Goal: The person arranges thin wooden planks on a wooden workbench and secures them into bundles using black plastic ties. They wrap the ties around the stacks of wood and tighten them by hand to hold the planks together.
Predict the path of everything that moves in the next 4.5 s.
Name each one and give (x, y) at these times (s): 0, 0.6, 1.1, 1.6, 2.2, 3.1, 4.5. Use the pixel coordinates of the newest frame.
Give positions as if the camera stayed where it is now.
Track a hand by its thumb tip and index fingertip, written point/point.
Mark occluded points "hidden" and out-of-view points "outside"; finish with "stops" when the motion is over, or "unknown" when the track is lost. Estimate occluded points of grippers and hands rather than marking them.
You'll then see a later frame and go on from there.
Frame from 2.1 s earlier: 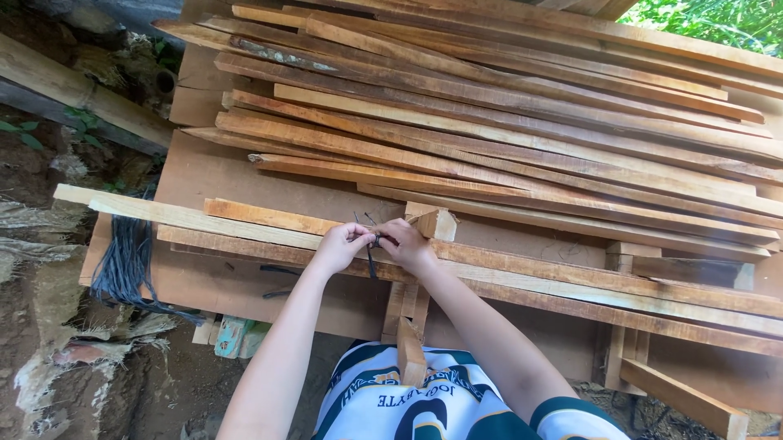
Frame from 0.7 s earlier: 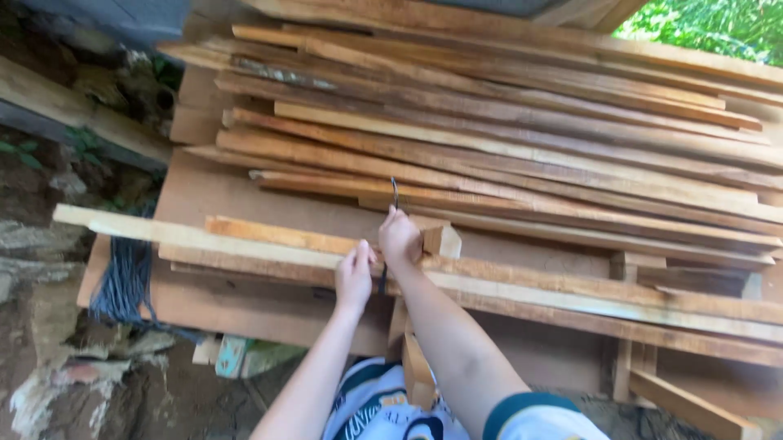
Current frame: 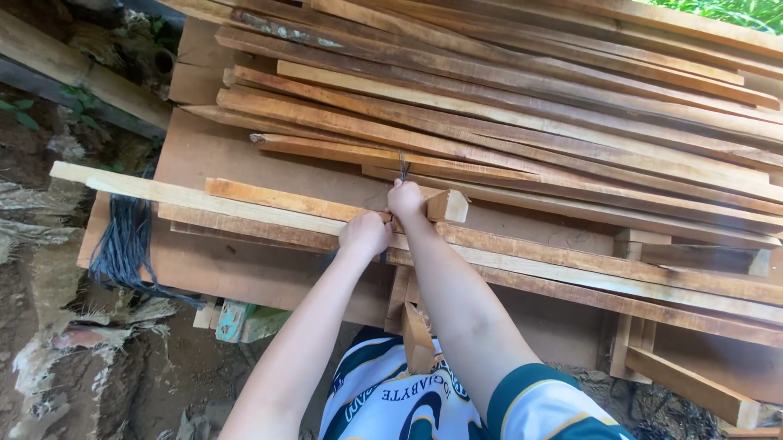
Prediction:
black plastic tie: (388, 225) (390, 241) (388, 240) (389, 236) (390, 243) (389, 235) (392, 242)
left hand: (391, 223)/(380, 231) (391, 234)/(392, 247) (390, 226)/(390, 233) (395, 226)/(394, 245) (396, 226)/(396, 246) (375, 205)/(371, 213) (395, 255)/(388, 286)

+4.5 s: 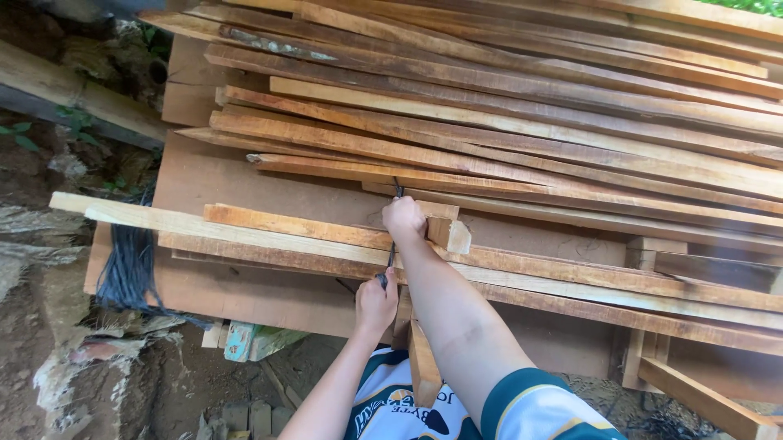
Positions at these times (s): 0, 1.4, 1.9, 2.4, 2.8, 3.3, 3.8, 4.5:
black plastic tie: (391, 254) (395, 246) (393, 240) (396, 241) (394, 243) (391, 248) (398, 246) (385, 224)
left hand: (395, 269)/(388, 301) (396, 264)/(388, 293) (395, 222)/(397, 247) (401, 253)/(400, 282) (394, 261)/(394, 293) (395, 258)/(397, 290) (395, 262)/(393, 289) (350, 163)/(361, 198)
right hand: (398, 200)/(400, 211) (399, 205)/(390, 210) (400, 211)/(405, 213) (399, 207)/(403, 207) (404, 204)/(405, 212) (396, 220)/(401, 221) (397, 209)/(395, 211) (385, 219)/(384, 220)

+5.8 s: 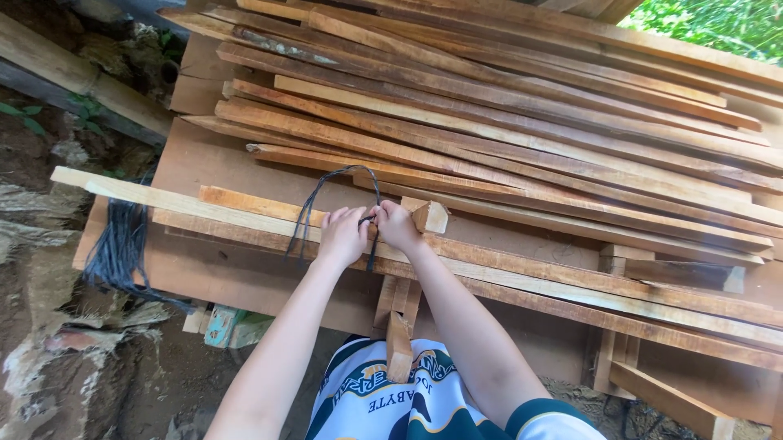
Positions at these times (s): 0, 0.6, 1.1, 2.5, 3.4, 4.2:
left hand: (367, 224)/(365, 210) (371, 218)/(372, 218) (369, 221)/(370, 220) (374, 199)/(369, 202) (378, 196)/(371, 195) (382, 225)/(377, 226)
right hand: (377, 206)/(375, 219) (376, 215)/(385, 206) (382, 228)/(378, 228) (376, 250)/(382, 254) (379, 206)/(374, 211) (383, 186)/(373, 194)

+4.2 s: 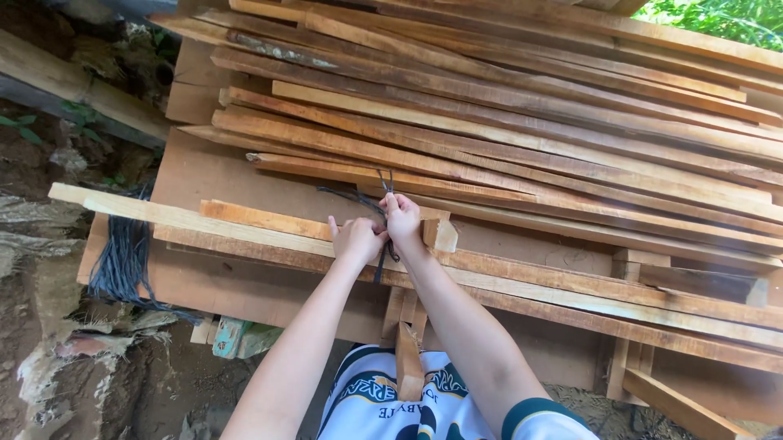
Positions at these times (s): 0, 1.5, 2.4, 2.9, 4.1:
left hand: (389, 234)/(383, 235) (381, 224)/(385, 224) (394, 232)/(386, 230) (349, 258)/(315, 264) (377, 289)/(373, 287)
right hand: (390, 194)/(378, 203) (391, 274)/(396, 272) (393, 197)/(383, 206) (352, 218)/(377, 237) (394, 292)/(401, 260)

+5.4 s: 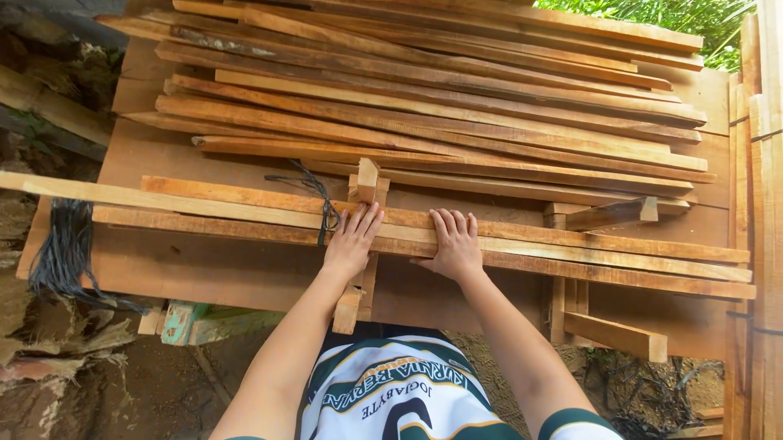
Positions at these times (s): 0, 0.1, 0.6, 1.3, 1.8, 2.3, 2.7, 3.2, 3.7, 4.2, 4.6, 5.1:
black plastic tie: hidden hidden hidden hidden (131, 245) (111, 234) (110, 237) (157, 242) (153, 237) (129, 237) (131, 235) (121, 235)
left hand: (368, 255)/(380, 212) (375, 256)/(381, 212) (290, 241)/(287, 225) (63, 287)/(74, 276) (100, 281)/(108, 267) (117, 281)/(119, 268) (111, 242)/(156, 247) (171, 248)/(177, 245) (132, 262)/(143, 260) (23, 255)/(33, 248) (118, 261)/(113, 260) (110, 269)/(85, 254)
right hand: (419, 264)/(434, 210) (419, 263)/(434, 210) (294, 235)/(297, 224) (102, 260)/(107, 254) (134, 266)/(145, 265) (143, 271)/(154, 268) (156, 265)/(152, 265) (185, 250)/(198, 246) (169, 255)/(169, 256) (150, 258)/(144, 259) (149, 261)/(146, 260) (145, 263)/(142, 263)

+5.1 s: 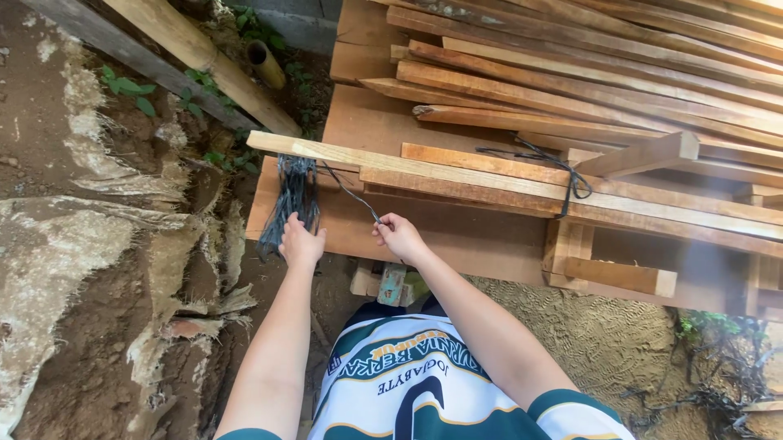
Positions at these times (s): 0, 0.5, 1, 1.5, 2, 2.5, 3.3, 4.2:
black plastic tie: (357, 198) (394, 199) (502, 205) (678, 198) (741, 217) (725, 217) (725, 225) (693, 216)
left hand: (323, 231)/(296, 215) (391, 198)/(400, 205) (536, 223)/(543, 217) (690, 235)/(675, 217) (682, 253)/(686, 205) (651, 265)/(676, 217) (647, 267)/(675, 220) (700, 225)/(692, 228)
right hand: (381, 227)/(374, 227) (432, 235)/(424, 233) (516, 251)/(512, 232) (683, 228)/(664, 231) (738, 234)/(727, 236) (726, 243)/(722, 243) (732, 248)/(724, 246) (696, 281)/(685, 267)

